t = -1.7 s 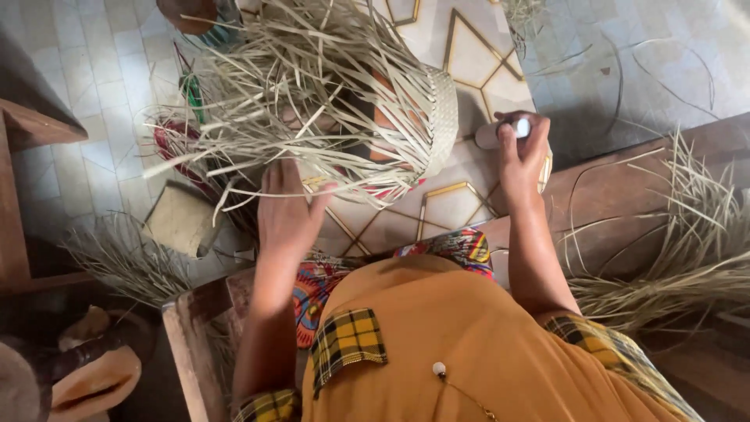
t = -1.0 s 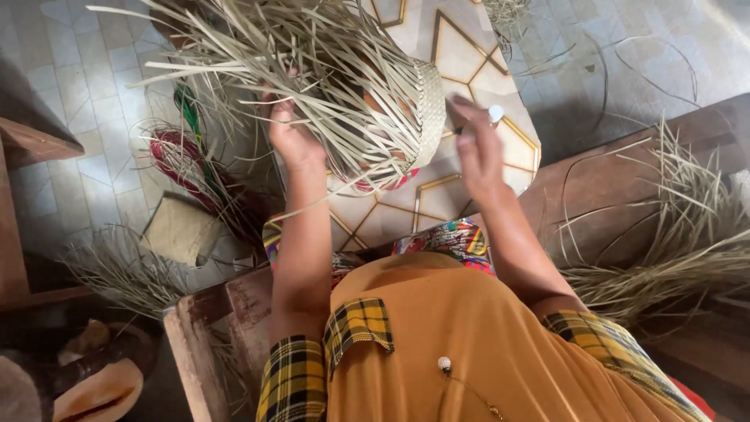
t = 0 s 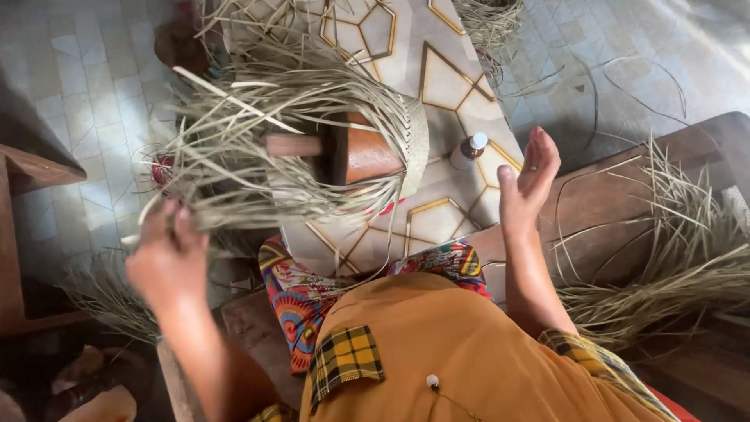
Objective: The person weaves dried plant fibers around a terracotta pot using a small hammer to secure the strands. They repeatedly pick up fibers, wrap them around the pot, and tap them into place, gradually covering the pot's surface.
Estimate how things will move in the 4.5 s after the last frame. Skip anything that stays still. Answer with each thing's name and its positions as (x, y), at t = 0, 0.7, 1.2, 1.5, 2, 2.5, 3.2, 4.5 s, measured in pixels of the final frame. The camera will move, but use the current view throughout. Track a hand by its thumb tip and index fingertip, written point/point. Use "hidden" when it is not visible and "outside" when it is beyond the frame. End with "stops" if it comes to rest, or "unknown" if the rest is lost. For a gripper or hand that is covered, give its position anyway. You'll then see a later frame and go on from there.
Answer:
small dark bottle with white cap and label: (469, 151) (484, 138) (433, 75) (425, 61) (438, 70) (450, 74) (455, 142) (458, 143)
left hand: (187, 213)/(177, 210) (426, 148)/(434, 136) (397, 113)/(399, 102) (393, 108)/(397, 90) (389, 110)/(396, 91) stops
right hand: (503, 167)/(545, 136) (499, 122)/(489, 112) (455, 61)/(427, 83) (452, 44)/(429, 61) (476, 63)/(445, 79) (484, 51)/(464, 59) (451, 141)/(447, 142) (467, 147)/(499, 100)

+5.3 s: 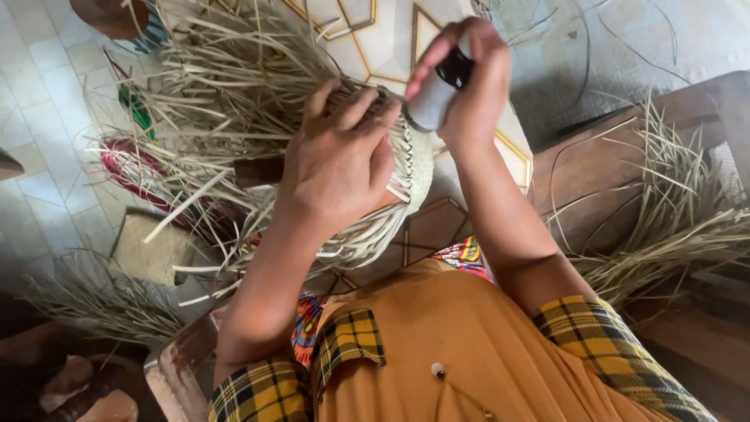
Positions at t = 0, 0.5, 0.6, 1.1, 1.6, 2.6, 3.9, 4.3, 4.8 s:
partly woven fiber basket on terracotta-colored mold: (352, 170) (348, 172) (350, 175) (350, 181) (353, 177) (358, 181) (393, 193) (364, 184) (353, 174)
small dark bottle with white cap and label: (442, 89) (445, 122) (452, 120) (463, 152) (429, 78) (480, 148) (484, 146) (506, 184) (457, 145)
left hand: (387, 142)/(394, 108) (387, 142)/(391, 109) (389, 139)/(391, 107) (382, 140)/(387, 109) (379, 140)/(392, 107) (269, 205)/(270, 185) (499, 217)/(521, 175) (420, 128)/(421, 116) (405, 124)/(396, 119)
right hand: (482, 28)/(428, 64) (486, 79)/(435, 107) (487, 77)/(446, 108) (512, 133)/(452, 137) outside/(421, 41) (475, 139)/(479, 136) (488, 134)/(495, 112) (578, 160)/(530, 161) (504, 120)/(460, 122)

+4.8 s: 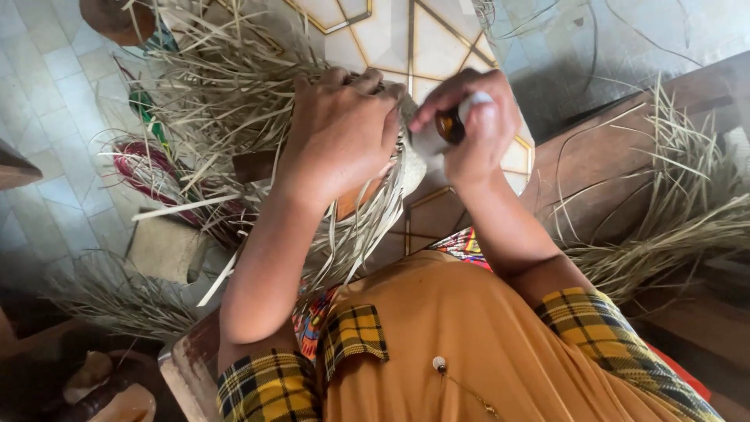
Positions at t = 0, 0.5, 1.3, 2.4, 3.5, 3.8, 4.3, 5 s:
small dark bottle with white cap and label: (446, 128) (452, 177) (476, 122) (483, 178) (482, 155) (493, 149) (456, 90) (463, 97)
left hand: (397, 110)/(390, 106) (396, 110)/(399, 95) (331, 140)/(322, 88) (219, 155)/(224, 157) (442, 192)/(415, 90) (400, 127)/(406, 100) (380, 113)/(393, 95) (380, 119)/(394, 95)
right hand: (489, 100)/(448, 104) (480, 178)/(444, 166) (521, 87)/(497, 87) (434, 151)/(422, 97) (516, 116)/(488, 124) (558, 139)/(494, 128) (501, 35)/(458, 63) (498, 58)/(462, 79)

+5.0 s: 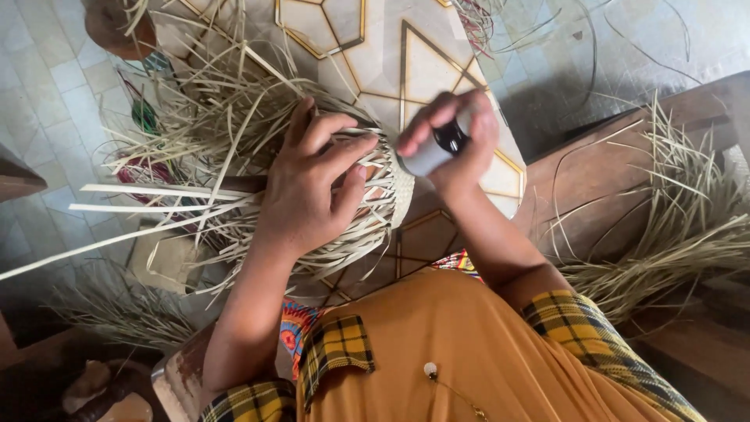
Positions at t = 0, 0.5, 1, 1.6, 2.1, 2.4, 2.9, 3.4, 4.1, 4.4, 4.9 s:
partly woven fiber basket on terracotta-colored mold: (342, 185) (342, 191) (341, 189) (343, 194) (344, 187) (337, 192) (343, 183) (338, 186) (336, 200) (331, 195) (330, 178)
small dark bottle with white cap and label: (438, 144) (432, 141) (425, 131) (438, 160) (418, 123) (451, 170) (462, 186) (457, 182) stops
left hand: (358, 164)/(373, 141) (360, 167)/(369, 143) (358, 168)/(368, 148) (356, 175)/(374, 158) (342, 177)/(352, 136) (365, 331)/(353, 313) (248, 189)/(238, 175) (187, 189)/(195, 154) (203, 195)/(221, 166) (205, 204)/(223, 177) (82, 401)/(108, 417)
right hand: (471, 110)/(438, 127) (465, 101)/(431, 119) (460, 88)/(421, 107) (493, 133)/(447, 138) (471, 85)/(422, 96) (480, 153)/(462, 156) (459, 196)/(454, 195) (461, 213)/(436, 177) (406, 190)/(409, 142) (399, 172)/(404, 126) (427, 259)/(423, 180)

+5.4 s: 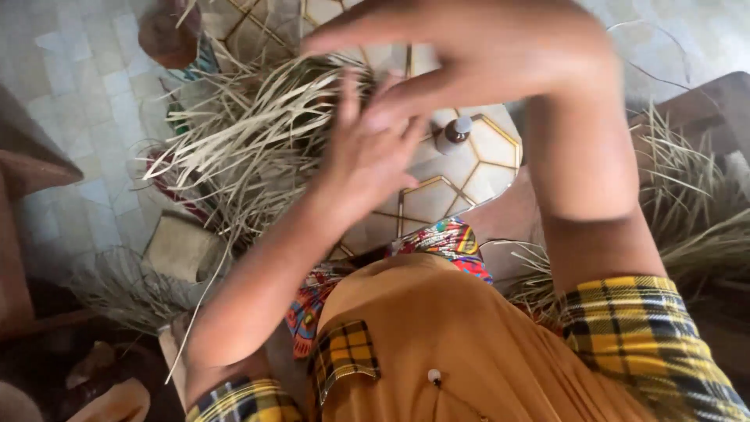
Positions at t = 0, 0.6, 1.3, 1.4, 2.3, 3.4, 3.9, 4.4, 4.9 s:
partly woven fiber basket on terracotta-colored mold: (346, 135) (335, 122) (326, 115) (325, 116) (336, 123) (342, 122) (345, 118) (331, 109) (338, 114)
small dark bottle with white cap and label: (454, 134) (457, 105) (396, 45) (395, 55) (395, 48) (443, 111) (465, 126) (425, 91) (425, 91)
left hand: (423, 187)/(428, 100) (383, 116)/(368, 66) (341, 89)/(342, 52) (342, 89)/(344, 55) (348, 97)/(347, 55) (340, 227)/(340, 232) (264, 149)/(268, 140) (239, 126)/(249, 108) (187, 178)/(202, 183)
right hand: (372, 112)/(311, 45) (489, 68)/(459, 82) (414, 16)/(400, 42) (417, 27)/(394, 57) (436, 45)/(407, 71) (478, 93)/(454, 108) (503, 118)/(468, 118) (408, 94)/(387, 61) (438, 97)/(429, 66)

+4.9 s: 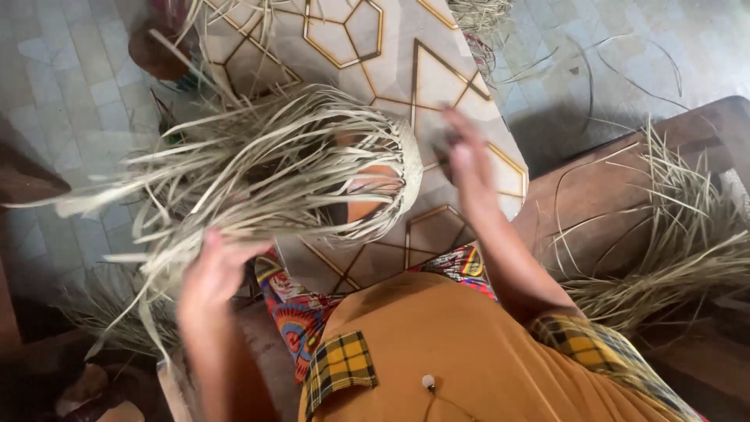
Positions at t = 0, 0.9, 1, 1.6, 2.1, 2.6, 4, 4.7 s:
partly woven fiber basket on terracotta-colored mold: (354, 166) (366, 156) (361, 150) (352, 136) (351, 143) (352, 150) (351, 174) (358, 183)
small dark bottle with white cap and label: (450, 162) (488, 138) (484, 87) (401, 21) (388, 30) (412, 47) (418, 99) (453, 126)
left hand: (193, 225)/(207, 225) (395, 148)/(401, 122) (387, 137)/(395, 115) (355, 135)/(381, 115) (352, 130)/(366, 125) (350, 128)/(365, 126) (349, 139)/(359, 139) (352, 137)/(361, 143)
right hand: (457, 151)/(446, 114) (508, 116)/(474, 121) (523, 87)/(473, 89) (435, 19)/(391, 44) (403, 2)/(378, 38) (447, 43)/(415, 65) (444, 50)/(411, 76) (482, 75)/(437, 96)

